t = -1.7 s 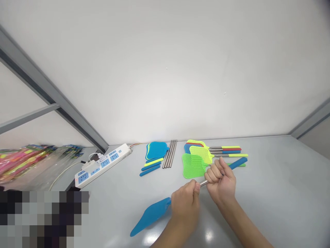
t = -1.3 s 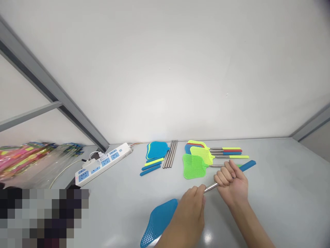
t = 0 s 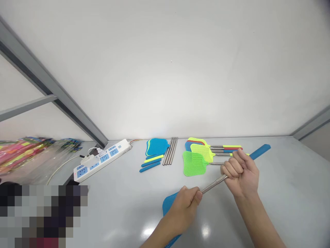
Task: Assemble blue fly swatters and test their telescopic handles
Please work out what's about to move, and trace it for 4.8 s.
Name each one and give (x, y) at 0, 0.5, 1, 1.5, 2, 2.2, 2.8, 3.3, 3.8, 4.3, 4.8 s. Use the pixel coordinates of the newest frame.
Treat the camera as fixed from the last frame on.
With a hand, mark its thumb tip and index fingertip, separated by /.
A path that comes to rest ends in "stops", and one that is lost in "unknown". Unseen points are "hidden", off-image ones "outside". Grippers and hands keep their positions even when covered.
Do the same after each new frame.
blue fly swatter: (205, 189) (205, 188) (203, 184) (200, 187) (198, 186) stops
left hand: (200, 190)/(196, 206) (202, 187)/(200, 205) (202, 185)/(201, 202) (196, 184)/(197, 190) (178, 182)/(173, 175) (177, 182)/(172, 176) (183, 184)/(188, 182) (186, 185)/(191, 183) (184, 184)/(189, 182) (182, 184)/(188, 182) (182, 183)/(188, 183)
right hand: (238, 151)/(243, 167) (222, 157)/(225, 172) (218, 158)/(218, 165) (227, 159)/(228, 166) (234, 161)/(237, 168) (237, 162)/(239, 168) (238, 163)/(239, 173) (240, 158)/(238, 175) (235, 160)/(234, 175) (230, 162)/(233, 175) (229, 162)/(233, 175)

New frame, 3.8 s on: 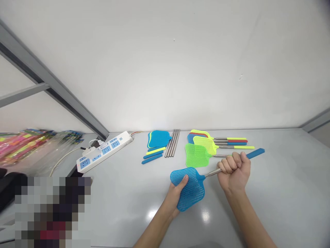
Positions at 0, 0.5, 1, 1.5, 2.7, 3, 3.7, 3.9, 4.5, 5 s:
right hand: (242, 154)/(240, 168) (236, 155)/(238, 169) (234, 156)/(238, 168) (232, 155)/(236, 166) (231, 154)/(234, 163) (228, 155)/(231, 162) (231, 155)/(232, 164) (232, 156)/(232, 164) (232, 156)/(232, 165) (229, 156)/(231, 162)

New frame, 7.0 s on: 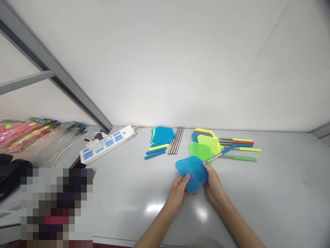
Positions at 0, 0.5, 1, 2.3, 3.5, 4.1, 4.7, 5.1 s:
blue fly swatter: (202, 165) (202, 166) (201, 164) (198, 162) stops
left hand: (189, 174)/(193, 180) (190, 174)/(194, 181) (189, 174)/(193, 181) (191, 175)/(194, 184) (191, 175)/(195, 184) (191, 175)/(195, 184) (186, 175)/(189, 184) (188, 176)/(189, 173)

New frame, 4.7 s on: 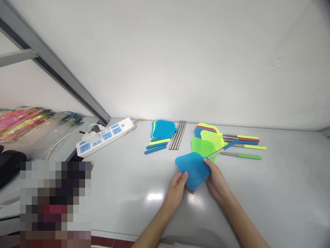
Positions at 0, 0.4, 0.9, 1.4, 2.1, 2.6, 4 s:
blue fly swatter: (203, 162) (204, 162) (214, 167) (229, 159) (240, 154) stops
blue handle grip: (155, 149) (155, 149) (155, 149) (155, 149) (157, 149) (157, 148) (166, 148)
telescopic metal rod: (182, 136) (182, 136) (182, 136) (182, 136) (182, 136) (182, 136) (189, 129)
left hand: (188, 172)/(191, 181) (190, 174)/(190, 170) (184, 172)/(188, 177) (163, 158)/(164, 151) (154, 154)/(153, 148) (153, 151)/(154, 148) (163, 154)/(165, 151)
right hand: (204, 158)/(200, 160) (204, 160)/(201, 163) (209, 158)/(208, 162) (224, 154)/(224, 153) (209, 157)/(203, 154) (187, 150)/(188, 147) (185, 134)/(189, 138)

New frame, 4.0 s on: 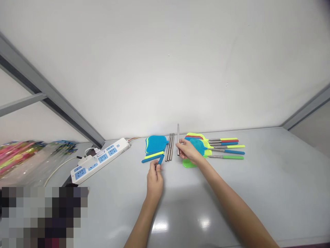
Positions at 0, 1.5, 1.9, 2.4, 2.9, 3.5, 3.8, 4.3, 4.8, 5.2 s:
blue handle grip: (161, 160) (174, 172) (177, 176) (190, 181) (191, 186) (190, 184) (189, 184) (188, 194) (191, 179) (191, 180)
telescopic metal rod: (178, 140) (186, 149) (190, 159) (199, 165) (198, 166) (194, 169) (192, 170) (195, 169) (205, 164) (203, 165)
left hand: (159, 166)/(160, 163) (177, 171)/(179, 172) (181, 174)/(182, 178) (190, 181)/(193, 189) (195, 185)/(193, 193) (190, 186)/(191, 198) (188, 184)/(190, 197) (188, 179)/(194, 193) (191, 181)/(193, 185) (191, 183)/(191, 191)
right hand: (176, 145)/(179, 147) (178, 163)/(177, 163) (198, 146)/(194, 149) (204, 145)/(210, 156) (200, 148)/(205, 159) (194, 152)/(199, 163) (192, 153)/(197, 164) (197, 152)/(202, 163) (213, 147)/(214, 160) (209, 149)/(211, 162)

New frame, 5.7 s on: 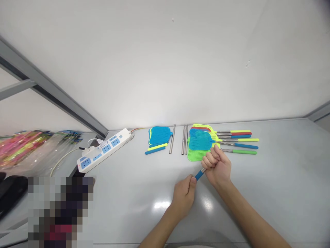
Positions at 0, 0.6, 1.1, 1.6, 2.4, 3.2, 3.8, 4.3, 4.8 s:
blue handle grip: (196, 178) (197, 177) (197, 176) (197, 175) (191, 174) (193, 173) (194, 171) (193, 184) (196, 183)
telescopic metal rod: (209, 164) (208, 163) (208, 162) (207, 161) (198, 154) (200, 153) (204, 152) (199, 156) (200, 155)
left hand: (194, 178)/(192, 191) (195, 177)/(192, 190) (195, 176)/(190, 189) (195, 175)/(192, 189) (188, 172)/(193, 184) (190, 170)/(195, 181) (191, 160)/(194, 167) (168, 147)/(169, 147) (171, 149)/(172, 145)
right hand: (215, 146)/(219, 161) (214, 145)/(218, 160) (212, 145)/(217, 158) (211, 144)/(215, 157) (195, 152)/(195, 159) (196, 151)/(197, 157) stops

